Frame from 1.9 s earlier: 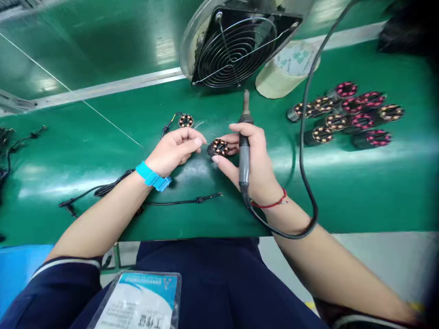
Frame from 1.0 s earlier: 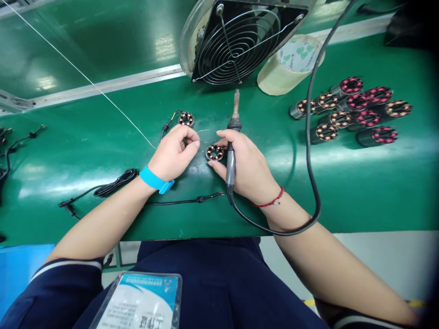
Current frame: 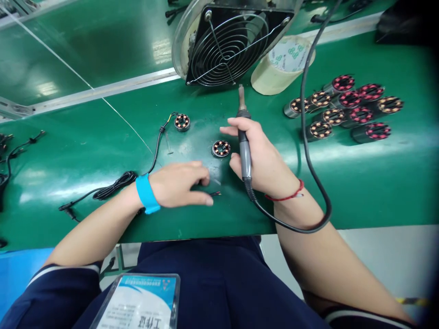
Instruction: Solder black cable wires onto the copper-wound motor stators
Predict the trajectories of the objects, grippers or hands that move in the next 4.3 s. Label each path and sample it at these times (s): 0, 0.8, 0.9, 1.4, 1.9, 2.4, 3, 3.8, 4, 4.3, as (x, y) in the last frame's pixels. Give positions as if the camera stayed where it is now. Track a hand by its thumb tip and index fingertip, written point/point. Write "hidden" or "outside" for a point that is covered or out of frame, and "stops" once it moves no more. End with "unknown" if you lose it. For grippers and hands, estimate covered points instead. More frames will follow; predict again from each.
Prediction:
soldering iron: (244, 146) (256, 150) (254, 149) (253, 152) (252, 151) (252, 155) (290, 187) (288, 185) stops
black coiled cable: (141, 209) (139, 211) (138, 211) (141, 203) (199, 170) (212, 169) (204, 155) stops
silver solder wire: (113, 110) (113, 107) (106, 117) (104, 119) (108, 120) (102, 123) (113, 127) (121, 133) stops
left hand: (209, 197)/(204, 188) (196, 175)/(195, 176) (197, 173)/(196, 174) (198, 170)/(198, 172) (210, 155)/(202, 174) (213, 166)/(209, 168) (199, 153)/(201, 155) stops
right hand: (230, 156)/(224, 122) (225, 149)/(234, 123) (224, 150)/(233, 123) (218, 158)/(228, 126) (217, 158)/(230, 126) (215, 164)/(225, 135) (246, 174)/(252, 160) stops

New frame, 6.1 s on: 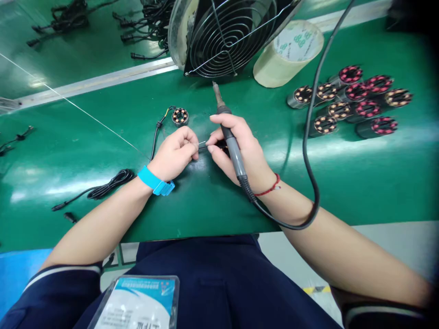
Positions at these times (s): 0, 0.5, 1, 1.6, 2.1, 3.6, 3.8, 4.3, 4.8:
soldering iron: (232, 146) (228, 148) (237, 146) (296, 158) (299, 202) (235, 152) (244, 149) (256, 151) (265, 137)
black coiled cable: (202, 150) (198, 149) (202, 151) (206, 153) (209, 157) (209, 153) (205, 147) (119, 211) (119, 211)
silver solder wire: (99, 122) (90, 110) (73, 84) (99, 102) (116, 113) (113, 115) (114, 111) (22, 12) (22, 12)
bunch of black cables: hidden (131, 26) (131, 26) (131, 26) (131, 26) (131, 26) (131, 26) (131, 26) (47, 61)
left hand: (194, 148)/(196, 147) (195, 148)/(196, 147) (202, 148)/(199, 151) (199, 153)/(199, 156) (201, 156)/(201, 160) (199, 153)/(201, 156) (201, 146)/(200, 151) (133, 98)/(126, 65) (102, 45)/(91, 32)
right hand: (213, 149)/(207, 122) (206, 150)/(203, 123) (210, 146)/(211, 117) (248, 145)/(246, 117) (250, 189)/(257, 176) (220, 151)/(205, 133) (221, 149)/(214, 124) (225, 143)/(223, 120) (240, 124)/(237, 104)

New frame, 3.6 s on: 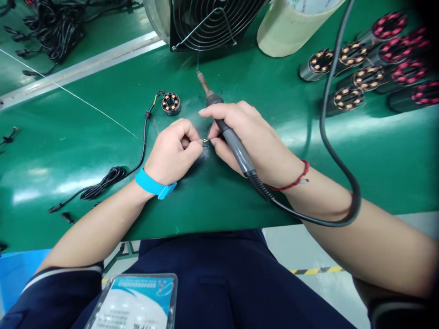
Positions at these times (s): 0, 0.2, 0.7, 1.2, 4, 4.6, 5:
soldering iron: (233, 142) (243, 137) (257, 139) (268, 121) hidden (293, 121) (258, 139)
black coiled cable: (204, 143) (200, 138) (96, 221) (96, 221) (96, 221) (96, 221) (44, 177)
silver solder wire: (96, 109) (95, 104) outside outside hidden (120, 64) (79, 85)
bunch of black cables: (58, 27) (58, 27) (58, 27) (11, 46) hidden (115, 196) (103, 184)
left hand: (193, 145)/(195, 149) (194, 137)/(193, 143) (90, 81)/(64, 31) (76, 28)/(62, 13) unknown
right hand: (216, 141)/(197, 122) (217, 138)/(206, 109) (221, 131)/(216, 103) (238, 107)/(233, 81) unknown

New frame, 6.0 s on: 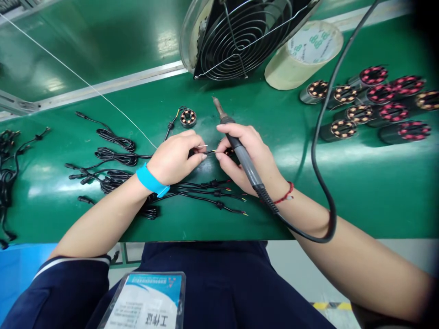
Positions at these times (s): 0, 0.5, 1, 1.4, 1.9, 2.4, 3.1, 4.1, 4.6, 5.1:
soldering iron: (244, 159) (249, 157) (250, 157) (250, 157) (248, 150) (244, 152) (311, 157) (301, 161) (288, 154) (243, 157)
copper-wound stator: (229, 153) (231, 151) (231, 152) (226, 149) (224, 145) stops
silver solder wire: (113, 105) (126, 89) (123, 100) (125, 103) (128, 106) (130, 107) (135, 112) (138, 115) (138, 115) (134, 111)
left hand: (201, 155)/(200, 157) (205, 148)/(205, 155) (211, 155)/(210, 161) (206, 155)/(208, 162) (202, 151)/(204, 156) (203, 151)/(204, 155) (205, 148)/(206, 153) stops
right hand: (220, 154)/(214, 131) (221, 155)/(218, 131) (218, 155)/(218, 130) (235, 160)/(222, 131) (228, 151)/(221, 127) (224, 148)/(216, 127) (270, 146)/(265, 141) (269, 150)/(260, 151) (246, 146)/(248, 118) (223, 149)/(214, 134)

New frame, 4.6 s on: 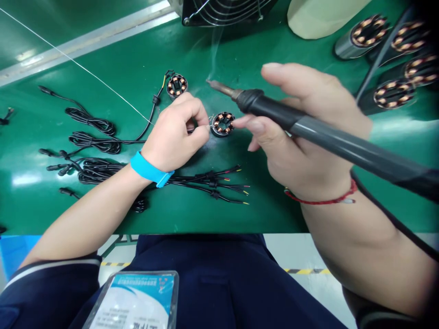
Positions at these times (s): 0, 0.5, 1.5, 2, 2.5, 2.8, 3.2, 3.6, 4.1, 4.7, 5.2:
soldering iron: (316, 131) (245, 138) (237, 138) (232, 140) (330, 117) (334, 128) (314, 121) (307, 112) (311, 113) (327, 124) (282, 136)
copper-wound stator: (223, 123) (219, 123) (222, 133) (210, 132) (162, 86) (168, 80) hidden hidden hidden hidden hidden
copper-wound stator: (177, 86) (177, 86) (177, 86) (177, 86) (165, 75) (161, 65) hidden hidden hidden hidden hidden
black coiled cable: (95, 143) (82, 143) (80, 143) (69, 148) (56, 153) (53, 148) (89, 113) (109, 93) (83, 55) hidden hidden
black coiled cable: (91, 121) (91, 121) (91, 121) (91, 121) (87, 126) (86, 126) (101, 83) (106, 75) (113, 59) outside outside
silver solder wire: (106, 86) (99, 79) (76, 105) (72, 59) outside outside outside outside outside outside outside
left hand: (200, 127)/(200, 132) (198, 128)/(200, 133) (203, 130)/(196, 137) (203, 138)/(193, 149) (185, 104)/(171, 90) (189, 113)/(171, 94) outside outside (112, 85)/(105, 70) (140, 107)/(141, 121) (234, 133)/(221, 154)
right hand: (250, 122)/(256, 76) (219, 128)/(207, 108) (214, 140)/(201, 107) (215, 131)/(203, 108) (278, 102)/(302, 46) (283, 105)/(290, 60) (281, 94)/(275, 69) (276, 90)/(271, 74) (281, 86)/(279, 69) (279, 87)/(271, 68) (239, 124)/(234, 96)

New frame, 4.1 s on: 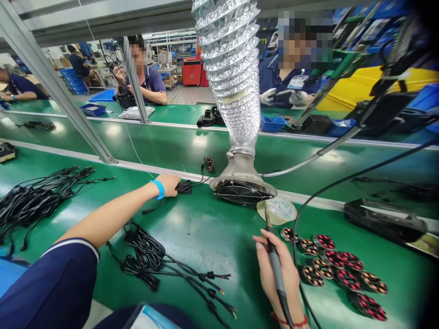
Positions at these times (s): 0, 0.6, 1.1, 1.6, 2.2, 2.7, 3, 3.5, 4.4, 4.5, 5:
soldering iron: (276, 268) (278, 278) (257, 273) (267, 271) (267, 271) (269, 273) (269, 271) (279, 278) (246, 268) (247, 270) (295, 295)
black coiled cable: (181, 187) (165, 163) stops
black coiled cable: (184, 183) (170, 160) stops
silver solder wire: (136, 152) (150, 165) (173, 171) (118, 175) (134, 179) (146, 175) (126, 171) (163, 181) (164, 186) (164, 186) (158, 187)
black cable with stripped leads: hidden hidden hidden (151, 238) (151, 248) (163, 243) (161, 219) (161, 216) (166, 219) stops
left hand: (177, 191)/(177, 183) (188, 212)/(185, 218) (235, 257)/(225, 267) (143, 240)/(153, 229) (148, 238)/(148, 239) (154, 239)/(154, 238) (159, 224)/(164, 216) (205, 260)/(201, 259) (214, 253)/(213, 258) (213, 252)/(213, 256) (206, 254)/(207, 252)
right hand: (259, 244)/(260, 233) (256, 246)/(254, 234) (237, 253)/(236, 239) (246, 252)/(245, 237) (246, 253)/(246, 237) (247, 252)/(247, 236) (249, 252)/(248, 236) (255, 251)/(255, 236) (226, 253)/(227, 235) (227, 254)/(228, 236) (268, 265)/(273, 245)

